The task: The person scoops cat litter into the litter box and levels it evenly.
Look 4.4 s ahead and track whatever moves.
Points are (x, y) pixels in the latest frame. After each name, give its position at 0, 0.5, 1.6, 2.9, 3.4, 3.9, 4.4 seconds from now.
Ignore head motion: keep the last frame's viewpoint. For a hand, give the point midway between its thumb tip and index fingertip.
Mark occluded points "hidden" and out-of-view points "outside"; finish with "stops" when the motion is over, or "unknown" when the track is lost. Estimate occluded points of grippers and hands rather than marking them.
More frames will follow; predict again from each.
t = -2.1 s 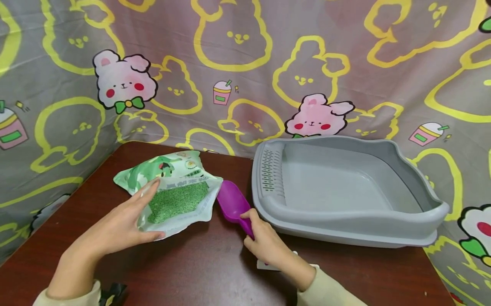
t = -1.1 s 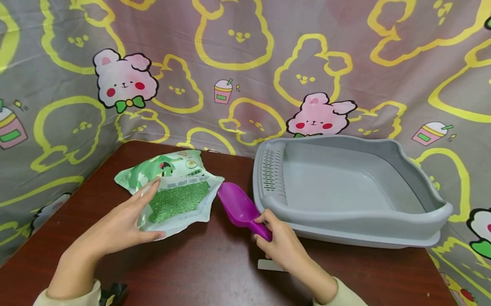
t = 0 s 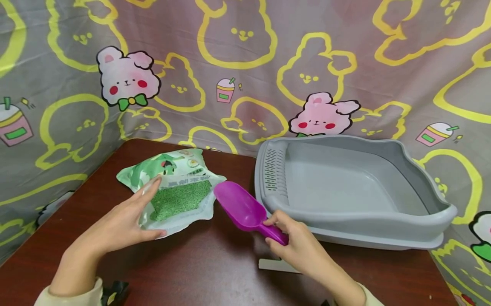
purple plastic scoop: (247, 212) (227, 212) (210, 210) (200, 207) (196, 205) (192, 203) (188, 201)
right hand: (265, 235) (246, 231) (229, 222) (215, 219) (208, 215) (203, 213) (198, 210)

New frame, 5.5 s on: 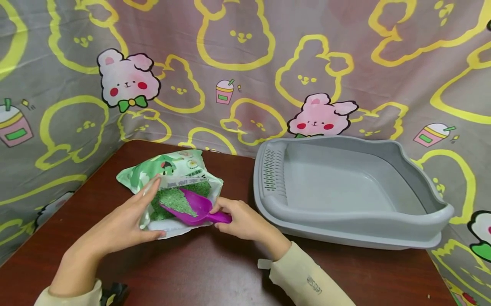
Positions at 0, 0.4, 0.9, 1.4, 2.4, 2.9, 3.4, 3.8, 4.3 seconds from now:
purple plastic scoop: (196, 210) (195, 209) (203, 206) (216, 203) (265, 183) (300, 172) (319, 164) (327, 161) (333, 166)
right hand: (212, 221) (216, 222) (226, 221) (238, 219) (286, 204) (317, 192) (333, 182) (341, 178) (346, 180)

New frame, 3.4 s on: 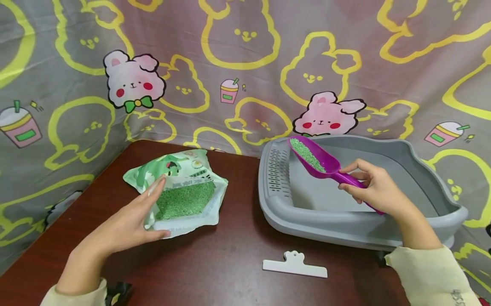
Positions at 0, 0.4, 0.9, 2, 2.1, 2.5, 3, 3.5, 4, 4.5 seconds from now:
purple plastic scoop: (325, 164) (334, 162) (339, 166) (340, 180) (340, 181) (342, 186) (345, 187) (347, 187) (350, 187) (357, 189)
right hand: (340, 183) (348, 179) (353, 180) (353, 190) (353, 191) (354, 193) (357, 193) (356, 192) (361, 192) (368, 194)

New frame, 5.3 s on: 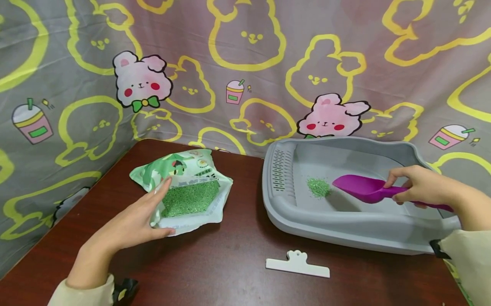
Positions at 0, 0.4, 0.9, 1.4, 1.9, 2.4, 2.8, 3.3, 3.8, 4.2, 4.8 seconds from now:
purple plastic scoop: (372, 190) (370, 182) (359, 179) (345, 179) (323, 185) (308, 191) (284, 200) (263, 210) (245, 215) (228, 212) (219, 206)
right hand: (387, 197) (388, 194) (378, 191) (366, 194) (345, 203) (330, 210) (310, 220) (288, 229) (266, 232) (249, 228) (236, 222)

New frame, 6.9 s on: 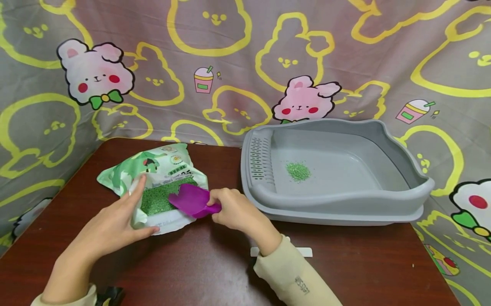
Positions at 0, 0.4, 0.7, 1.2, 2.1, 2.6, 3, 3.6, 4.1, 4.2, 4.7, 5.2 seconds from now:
purple plastic scoop: (194, 201) (190, 200) (186, 199) (180, 198) (176, 197) (178, 199) (184, 202) (182, 204) (188, 203) (189, 204) (204, 200) (225, 190)
right hand: (210, 213) (205, 209) (202, 209) (193, 207) (184, 205) (188, 209) (201, 213) (205, 217) (213, 218) (214, 218) (228, 215) (247, 209)

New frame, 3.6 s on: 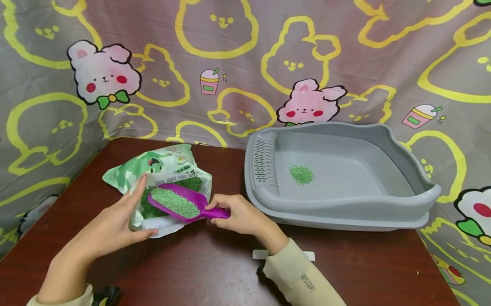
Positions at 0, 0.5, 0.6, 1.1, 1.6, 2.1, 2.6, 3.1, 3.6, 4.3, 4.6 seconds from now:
purple plastic scoop: (186, 205) (192, 204) (193, 205) (208, 201) (229, 192) (251, 183) (288, 176) (312, 170) (328, 161) (332, 155) (328, 157)
right hand: (208, 218) (216, 219) (218, 219) (232, 217) (251, 211) (274, 205) (309, 199) (332, 194) (345, 181) (346, 170) (342, 169)

